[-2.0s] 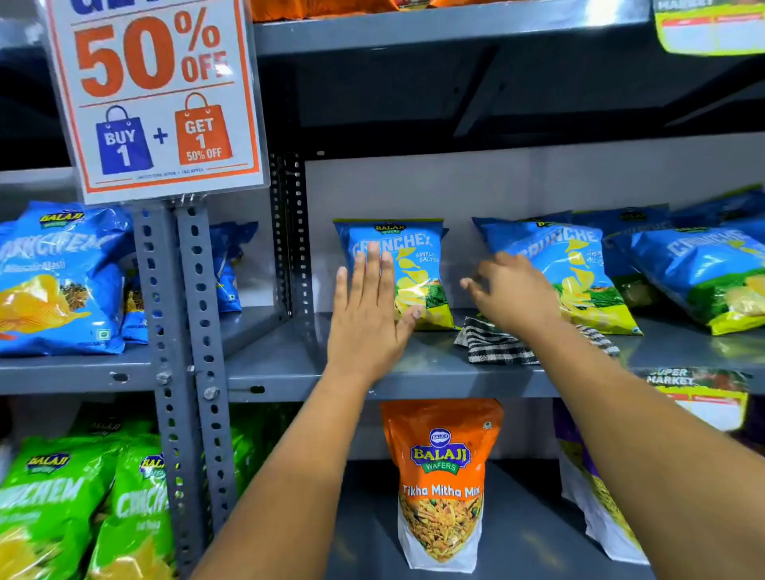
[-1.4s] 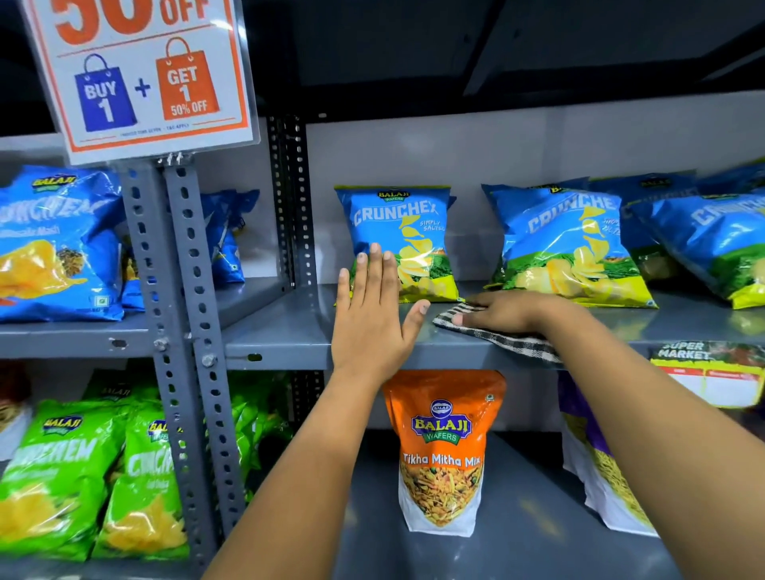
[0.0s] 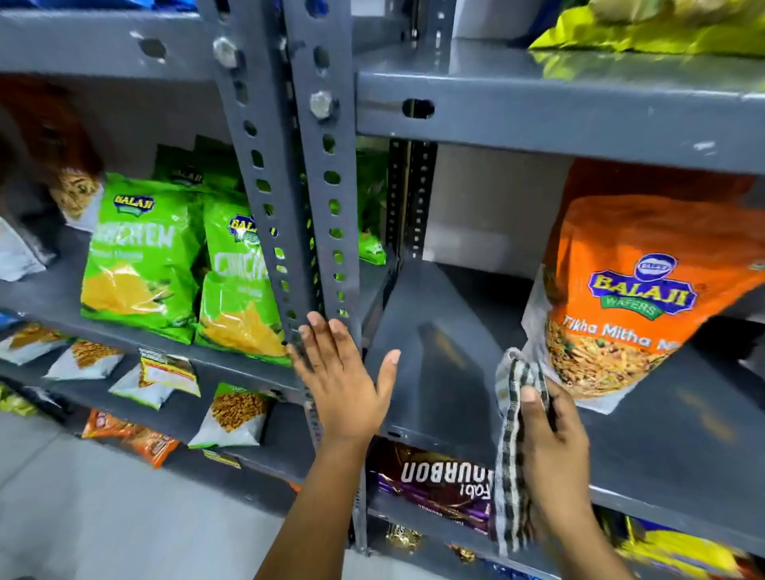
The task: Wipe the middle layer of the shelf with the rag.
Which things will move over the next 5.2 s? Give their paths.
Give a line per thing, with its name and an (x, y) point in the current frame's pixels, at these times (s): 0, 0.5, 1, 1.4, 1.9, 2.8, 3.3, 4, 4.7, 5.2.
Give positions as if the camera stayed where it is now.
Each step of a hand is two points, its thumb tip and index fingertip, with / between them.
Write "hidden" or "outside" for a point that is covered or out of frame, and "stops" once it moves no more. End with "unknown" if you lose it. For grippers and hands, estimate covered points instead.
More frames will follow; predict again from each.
black and white checkered rag: (514, 445) (449, 272) (421, 338) (432, 327) (436, 353) (426, 400) (643, 450) (750, 505) (665, 348) (690, 379)
left hand: (391, 346)/(324, 312) (383, 348)/(327, 316) (379, 350)/(324, 313) (365, 357)/(328, 318) (362, 361)/(328, 313) (365, 369)/(327, 321) (363, 369)/(329, 320) (531, 406)/(487, 369) (540, 402)/(482, 374) (529, 402)/(481, 375)
right hand: (523, 386)/(517, 367) (438, 288)/(441, 271) (424, 351)/(411, 340) (433, 343)/(420, 332) (423, 360)/(420, 337) (421, 417)/(401, 382) (670, 494)/(670, 474) outside/(740, 495) (679, 360)/(650, 342) (712, 382)/(670, 356)

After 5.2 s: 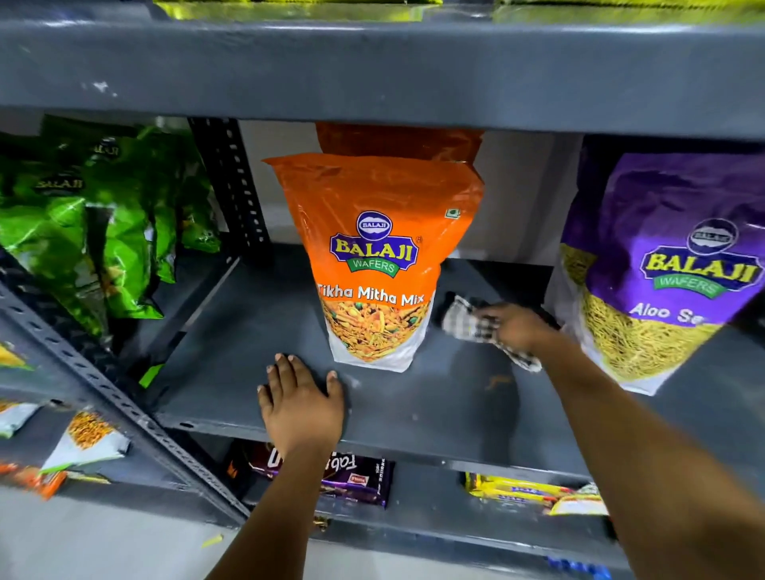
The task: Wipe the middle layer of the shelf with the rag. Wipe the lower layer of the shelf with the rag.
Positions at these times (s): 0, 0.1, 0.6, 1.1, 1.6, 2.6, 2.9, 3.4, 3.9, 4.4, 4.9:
black and white checkered rag: (484, 328) (482, 326) (503, 367) (396, 388) (546, 420) (460, 408) (561, 424) (719, 449) (755, 445) (699, 316) outside
left hand: (327, 372)/(284, 352) (327, 372)/(285, 352) (327, 373)/(285, 353) (325, 374)/(286, 355) (325, 376)/(287, 357) (325, 377)/(288, 357) (333, 399)/(296, 372) (545, 394)/(511, 356) (545, 395)/(518, 362) (542, 392)/(511, 358) (545, 397)/(515, 363)
right hand: (502, 328)/(474, 309) (497, 339)/(465, 319) (529, 366)/(498, 345) (396, 419)/(387, 373) (555, 450)/(556, 423) (465, 431)/(460, 387) (574, 451)/(568, 433) (734, 474)/(724, 447) outside/(764, 397) (677, 329)/(664, 301) outside

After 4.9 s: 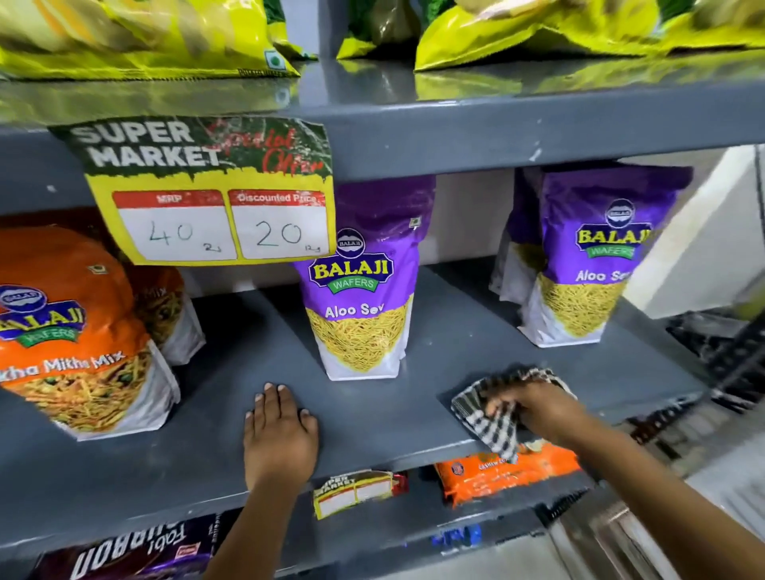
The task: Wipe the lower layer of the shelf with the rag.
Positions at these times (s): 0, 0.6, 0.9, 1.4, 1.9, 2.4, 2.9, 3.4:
black and white checkered rag: (502, 409) (524, 426) (588, 355) (456, 426) (408, 432) (302, 451) (117, 500) (5, 565)
left hand: (300, 408)/(277, 383) (300, 409)/(279, 385) (299, 408)/(277, 383) (299, 410)/(279, 385) (261, 451)/(246, 420) (71, 522)/(44, 485) (32, 527)/(7, 481) outside
right hand: (524, 411)/(485, 410) (550, 438)/(502, 433) (607, 368)/(583, 343) (449, 440)/(446, 406) (395, 449)/(403, 406) (284, 457)/(299, 418) (94, 514)/(118, 464) outside

